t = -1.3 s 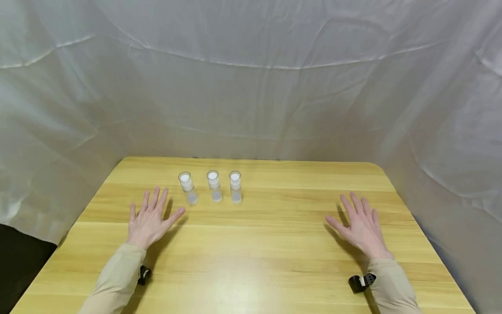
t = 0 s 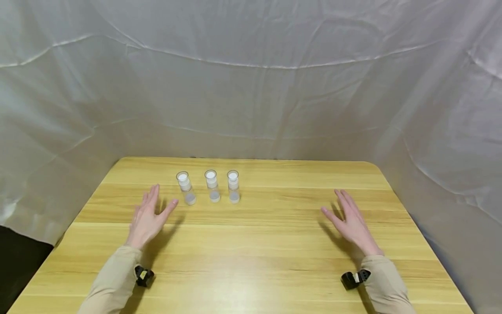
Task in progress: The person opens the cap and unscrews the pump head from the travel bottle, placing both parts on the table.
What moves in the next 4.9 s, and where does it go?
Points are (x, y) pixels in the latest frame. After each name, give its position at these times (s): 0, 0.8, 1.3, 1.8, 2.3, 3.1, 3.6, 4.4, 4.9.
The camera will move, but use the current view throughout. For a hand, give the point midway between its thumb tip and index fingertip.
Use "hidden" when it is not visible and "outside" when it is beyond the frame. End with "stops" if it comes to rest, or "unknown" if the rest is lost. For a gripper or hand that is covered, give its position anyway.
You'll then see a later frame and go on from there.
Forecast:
clear travel bottle body: (234, 195) (234, 195) (234, 195) (234, 195) (234, 195) (235, 195) (240, 201) (253, 218) (256, 223)
clear plastic cap: (233, 176) (233, 176) (233, 176) (233, 176) (233, 176) (233, 176) (239, 183) (254, 201) (257, 206)
white pump head: (233, 181) (233, 181) (233, 181) (233, 181) (233, 181) (233, 181) (239, 187) (254, 206) (257, 210)
left hand: (167, 191) (177, 200) (217, 204) (229, 201) (235, 195) (240, 190) (245, 197) (260, 215) (263, 220)
right hand: (332, 198) (335, 194) (328, 196) (320, 197) (316, 198) (313, 199) (311, 200) (306, 201) (299, 202)

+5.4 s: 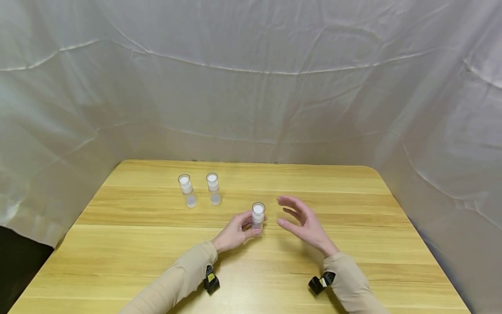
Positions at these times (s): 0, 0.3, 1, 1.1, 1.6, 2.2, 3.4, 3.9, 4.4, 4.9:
clear plastic cap: (258, 209) (258, 209) (258, 209) (258, 209) (259, 210) (259, 210) (301, 181) (313, 183) (315, 188) (314, 191)
right hand: (281, 209) (270, 212) (263, 215) (263, 215) (259, 214) (259, 213) (299, 182) (312, 182) (315, 188) (315, 191)

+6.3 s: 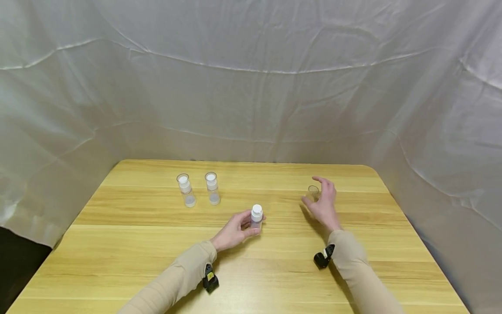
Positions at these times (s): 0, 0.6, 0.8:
right hand: (309, 187) (267, 206) (262, 211)

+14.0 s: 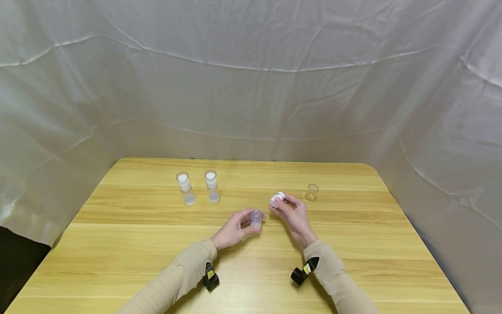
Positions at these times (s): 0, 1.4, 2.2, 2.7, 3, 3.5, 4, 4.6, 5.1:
clear travel bottle body: (256, 221) (256, 220) (257, 220) (256, 221) (256, 220) (256, 210) (256, 196) (255, 190) (256, 190)
white pump head: (277, 200) (289, 198) stops
left hand: (262, 221) (264, 221) (264, 221) (264, 221) (263, 221) (263, 210) (262, 195) (261, 189) (259, 187)
right hand: (278, 197) (287, 197) (288, 197) (288, 200) (292, 200) (294, 203) stops

